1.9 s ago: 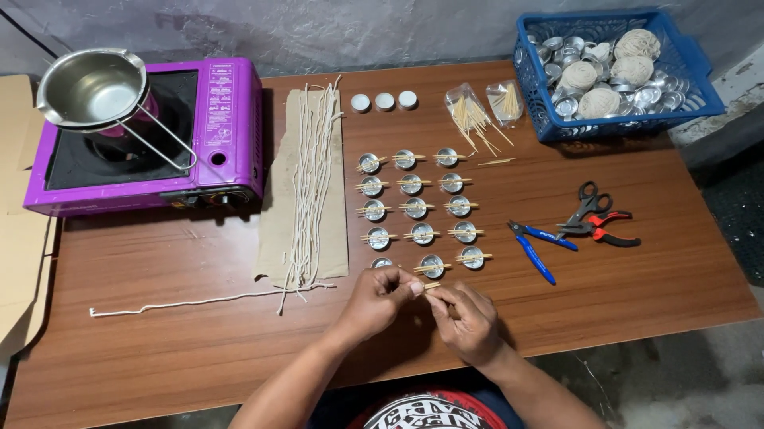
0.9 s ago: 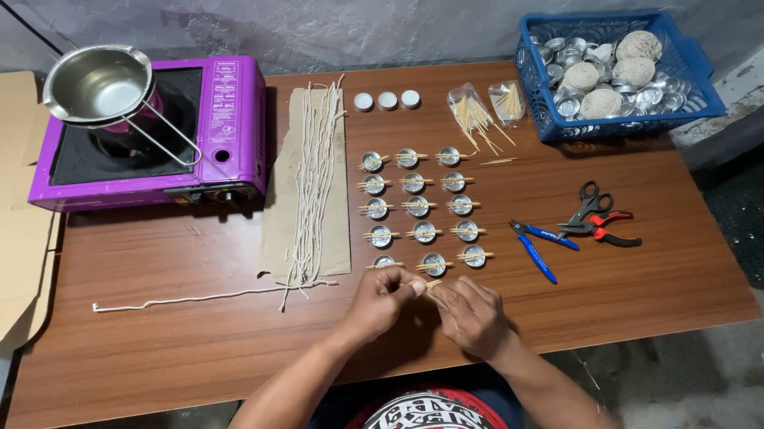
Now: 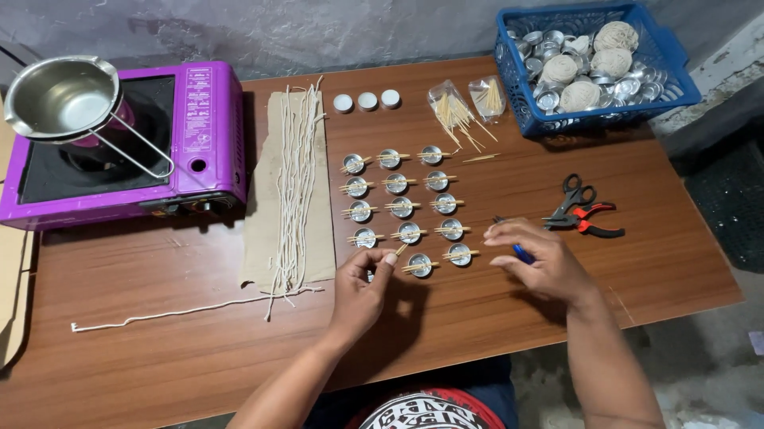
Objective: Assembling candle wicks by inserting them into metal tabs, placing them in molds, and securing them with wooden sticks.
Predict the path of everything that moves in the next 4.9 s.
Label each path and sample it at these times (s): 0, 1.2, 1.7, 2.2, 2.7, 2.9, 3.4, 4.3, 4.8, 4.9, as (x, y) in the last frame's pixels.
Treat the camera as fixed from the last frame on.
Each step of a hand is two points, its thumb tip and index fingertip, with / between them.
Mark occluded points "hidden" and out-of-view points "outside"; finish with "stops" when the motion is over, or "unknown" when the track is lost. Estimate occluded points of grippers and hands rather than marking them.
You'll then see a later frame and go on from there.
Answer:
blue-handled wire cutters: (521, 248) (553, 221) (514, 264) (428, 277) (429, 276) (431, 276) (434, 272) (498, 179) (504, 184) (504, 184)
toothpick wick holder: (401, 250) (408, 238) (409, 237) (412, 240) (411, 240) (413, 240) (413, 239) (396, 235) (414, 253) (411, 257)
left hand: (394, 257)/(395, 253) (406, 244)/(408, 238) (406, 245)/(409, 239) (407, 247)/(410, 241) (410, 246)/(411, 237) (411, 247)/(411, 238) (411, 245)/(412, 236) (391, 244)/(392, 235) (409, 258)/(410, 255) (406, 262)/(406, 258)
right hand: (498, 255)/(493, 244) (564, 238)/(558, 231) (527, 278)/(506, 261) (438, 282)/(420, 273) (437, 275)/(421, 265) (438, 275)/(422, 266) (441, 271)/(428, 265) (495, 193)/(506, 174) (443, 239)/(436, 226) (426, 256)/(418, 241)

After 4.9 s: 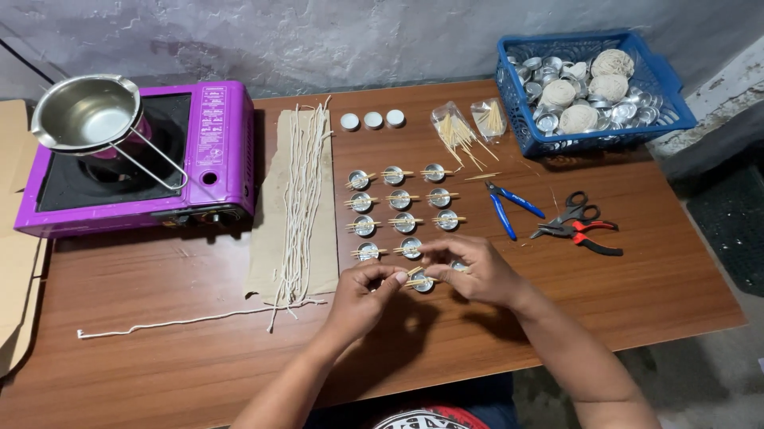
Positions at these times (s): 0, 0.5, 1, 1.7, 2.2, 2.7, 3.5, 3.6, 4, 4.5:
toothpick wick holder: (413, 271) (408, 276) (409, 278) (409, 275) (408, 277) (407, 278) (408, 278) (407, 279) (410, 275) (416, 293)
left hand: (408, 275)/(408, 271) (403, 281)/(402, 277) (404, 282)/(403, 276) (403, 280)/(406, 274) (402, 280)/(403, 278) (406, 280)/(407, 279) (403, 281)/(404, 279) (403, 281)/(403, 280) (405, 276)/(410, 277) (412, 298)/(414, 295)
right hand: (427, 270)/(419, 255) (415, 273)/(413, 273) (414, 276)/(413, 275) (415, 273)/(414, 272) (413, 273)/(413, 272) (413, 274)/(412, 275) (414, 275)/(413, 275) (413, 274)/(413, 274) (412, 282)/(412, 273) (418, 292)/(413, 289)

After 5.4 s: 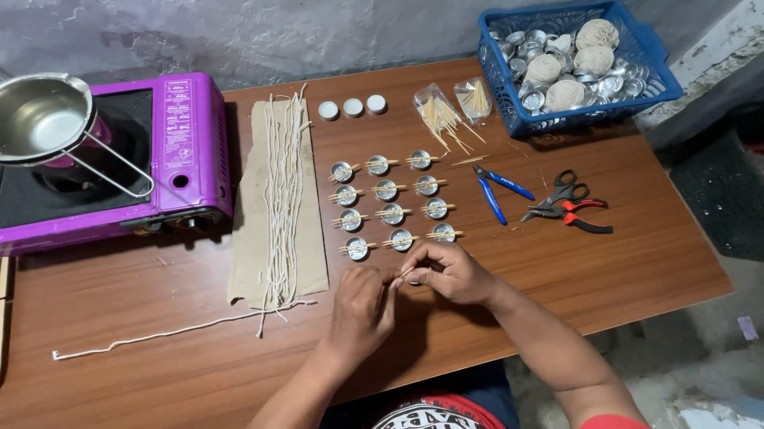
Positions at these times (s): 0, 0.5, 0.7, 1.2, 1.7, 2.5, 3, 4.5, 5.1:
red and black needle-nose pliers: (568, 212) (568, 212) (560, 213) (580, 214) (570, 215) (489, 216) (395, 270) (414, 266) (419, 285)
toothpick wick holder: (405, 273) (389, 259) (385, 257) (389, 257) (391, 259) (386, 259) (369, 252) (389, 276) (398, 297)
left hand: (398, 280)/(397, 278) (384, 271)/(390, 269) (383, 269)/(389, 271) (385, 270)/(390, 267) (386, 272)/(390, 268) (382, 270)/(387, 266) (363, 256)/(368, 252) (387, 285)/(388, 286) (396, 310)/(395, 308)
right hand: (409, 273)/(408, 272) (550, 205)/(549, 197) (568, 226)/(580, 214) (601, 224)/(600, 222) (584, 215)/(604, 223) (540, 214)/(545, 222) (437, 310)/(437, 295) (435, 288)/(442, 281) (440, 304)/(451, 298)

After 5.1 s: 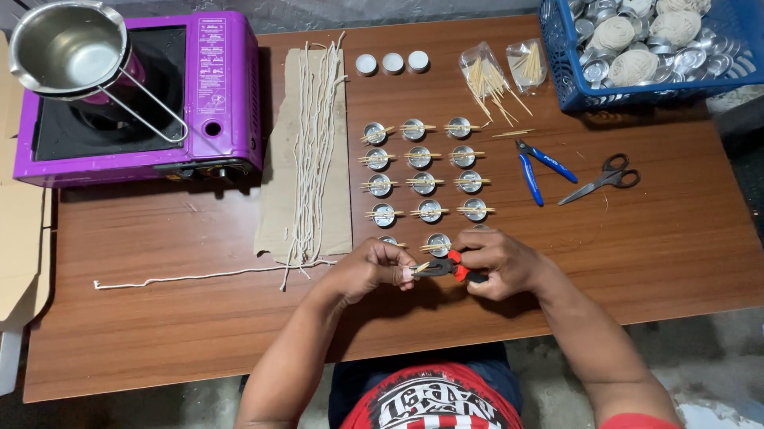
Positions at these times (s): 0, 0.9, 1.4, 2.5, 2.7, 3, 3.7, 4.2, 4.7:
red and black needle-nose pliers: (456, 265) (438, 243) (439, 243) (490, 220) (593, 160) (626, 168) (451, 245) (445, 249) (442, 248)
toothpick wick holder: (420, 268) (409, 226) (410, 227) (418, 252) (413, 240) (411, 236) stops
left hand: (417, 280)/(416, 279) (401, 233)/(400, 239) (404, 238)/(403, 241) (412, 264)/(414, 264) (405, 249)/(407, 248) (403, 241)/(406, 234) (403, 232)/(406, 227) (404, 236)/(409, 235) (402, 234)/(406, 235)
right hand: (461, 280)/(473, 275) (439, 247)/(445, 251) (444, 246)/(448, 253) (486, 230)/(506, 232) (576, 176)/(600, 190) (613, 178)/(626, 193) (448, 276)/(459, 264) (441, 279)/(455, 264) (439, 279)/(449, 263)

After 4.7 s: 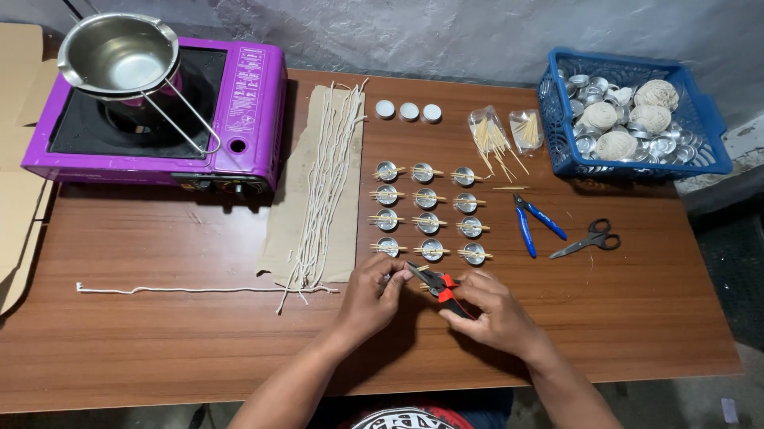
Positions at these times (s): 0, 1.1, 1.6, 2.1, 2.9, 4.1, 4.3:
red and black needle-nose pliers: (445, 288) (454, 292) (458, 300) (463, 303) (601, 224) (610, 225) (610, 225)
toothpick wick holder: (419, 269) (424, 281) (430, 302) (431, 305) (390, 263) (415, 286) (410, 292)
short white wick piece: hidden hidden hidden hidden (365, 308) (361, 307) (381, 295)
left hand: (408, 271)/(412, 272) (415, 285)/(416, 287) (425, 310)/(422, 314) (427, 311)/(425, 315) (375, 271)/(380, 257) (357, 305)/(356, 310) (378, 300)/(375, 296)
right hand: (440, 320)/(451, 304) (453, 314)/(464, 308) (459, 325)/(467, 313) (466, 324)/(471, 315) (595, 234)/(605, 241) (428, 291)/(429, 294) (422, 299)/(422, 295)

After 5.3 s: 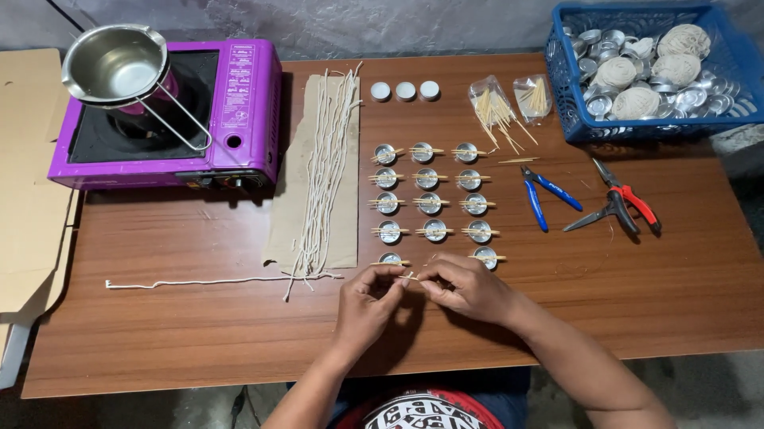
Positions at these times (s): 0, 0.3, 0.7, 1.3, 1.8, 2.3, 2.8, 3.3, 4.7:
toothpick wick holder: (409, 278) (406, 283) (413, 282) (413, 281) (412, 283) (418, 292) (406, 232) (390, 231) (390, 230)
short white wick piece: (408, 276) (412, 282) (414, 282) (417, 283) (420, 283) (415, 292) (399, 234) (388, 233) (388, 231)
left hand: (409, 281)/(405, 270) (414, 291)/(416, 278) (410, 289)/(410, 274) (414, 287)/(413, 272) (420, 295)/(421, 279) (406, 304)/(408, 288) (385, 248)/(385, 239) (370, 240)/(374, 233) (370, 243)/(372, 237)
right hand: (422, 282)/(418, 279) (420, 287)/(417, 283) (431, 282)/(436, 278) (441, 283)/(434, 278) (437, 285)/(434, 279) (428, 293)/(431, 291) (499, 212)/(501, 206) (618, 106)/(610, 100) (528, 224)/(534, 201)

